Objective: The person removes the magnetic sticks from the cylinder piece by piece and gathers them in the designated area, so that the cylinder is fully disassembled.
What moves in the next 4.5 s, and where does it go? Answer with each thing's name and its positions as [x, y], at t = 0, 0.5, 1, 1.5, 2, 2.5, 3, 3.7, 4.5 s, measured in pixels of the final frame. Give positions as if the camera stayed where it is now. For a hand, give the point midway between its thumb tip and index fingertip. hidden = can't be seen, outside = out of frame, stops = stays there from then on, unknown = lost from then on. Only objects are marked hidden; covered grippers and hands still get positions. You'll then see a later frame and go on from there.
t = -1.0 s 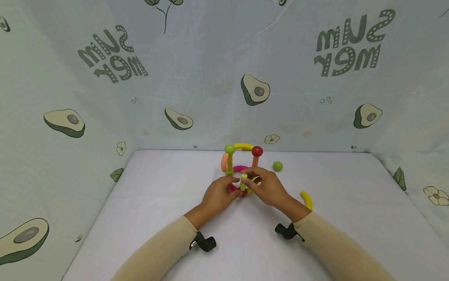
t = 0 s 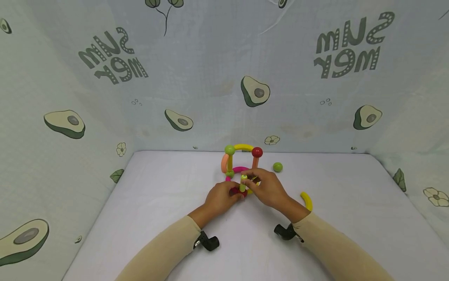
lime green straight magnetic stick: [243, 183] [244, 182] [244, 183] [245, 181] [247, 180] [257, 179] [268, 181] [283, 184] [301, 187]
right hand: [251, 181] [252, 181] [252, 181] [254, 175] [258, 176] [274, 181] [287, 184] [302, 187] [320, 190]

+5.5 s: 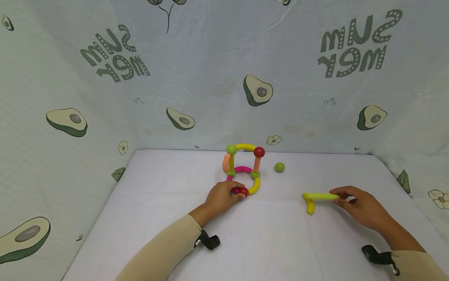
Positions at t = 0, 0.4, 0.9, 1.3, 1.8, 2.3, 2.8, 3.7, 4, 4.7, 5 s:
lime green straight magnetic stick: [323, 197] [330, 200] [332, 204] stops
peach curved magnetic stick: [226, 163] [226, 163] [226, 163] [226, 163] [226, 163] [226, 163] [226, 163] [226, 163] [226, 163] [227, 169] [229, 173]
left hand: [253, 194] [253, 194] [253, 194] [253, 194] [253, 194] [251, 197] [238, 197] [236, 179] [237, 179] [236, 184] [235, 186]
right hand: [343, 198] [350, 202] [353, 206] [352, 205] [347, 202] [318, 195] [288, 196] [261, 187] stops

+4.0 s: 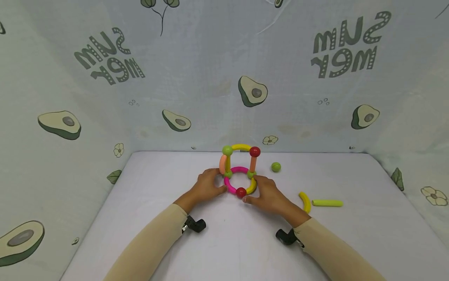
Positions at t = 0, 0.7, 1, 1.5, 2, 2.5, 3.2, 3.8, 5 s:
peach curved magnetic stick: [222, 164] [223, 170] [225, 174] [228, 177] [232, 179] [237, 181] [246, 179] [250, 177] [252, 185]
yellow curved magnetic stick: [241, 147] [237, 149] [234, 151] [232, 151] [228, 154] [226, 157] [225, 161] stops
left hand: [233, 180] [233, 185] [232, 187] [232, 190] [233, 194] [234, 198] [240, 204] [243, 204] [251, 175]
right hand: [257, 189] [257, 189] [258, 190] [262, 188] [264, 187] [265, 186] [266, 181] [267, 178] [257, 186]

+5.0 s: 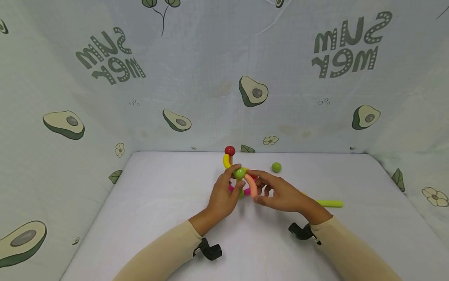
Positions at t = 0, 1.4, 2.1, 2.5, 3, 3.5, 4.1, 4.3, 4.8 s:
peach curved magnetic stick: [253, 185] [266, 189] [279, 194] [285, 196] [291, 197] [296, 198] [299, 201] stops
right hand: [258, 187] [271, 192] [286, 197] [291, 199] [298, 199] [302, 200] [304, 205] stops

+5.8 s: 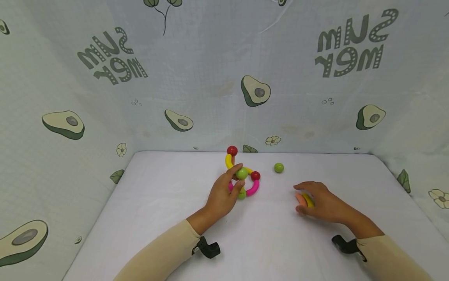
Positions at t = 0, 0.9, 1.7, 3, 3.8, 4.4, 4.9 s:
left hand: [252, 175] [244, 168] [242, 167] [235, 166] stops
right hand: [303, 201] [265, 179] [249, 175] [248, 176] [247, 177] [247, 174] [246, 150]

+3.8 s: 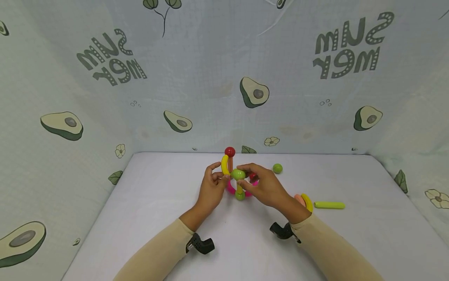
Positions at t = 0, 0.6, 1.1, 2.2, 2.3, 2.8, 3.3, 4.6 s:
yellow curved magnetic stick: [224, 165] [223, 166] [224, 166] [225, 165] [225, 165] [224, 165] [225, 165] [207, 174]
left hand: [233, 169] [234, 168] [236, 168] [237, 167] [237, 167] [235, 166] [238, 167] [221, 176]
right hand: [246, 178] [246, 174] [245, 151] [237, 154] [237, 153] [237, 151] [235, 155] [243, 155]

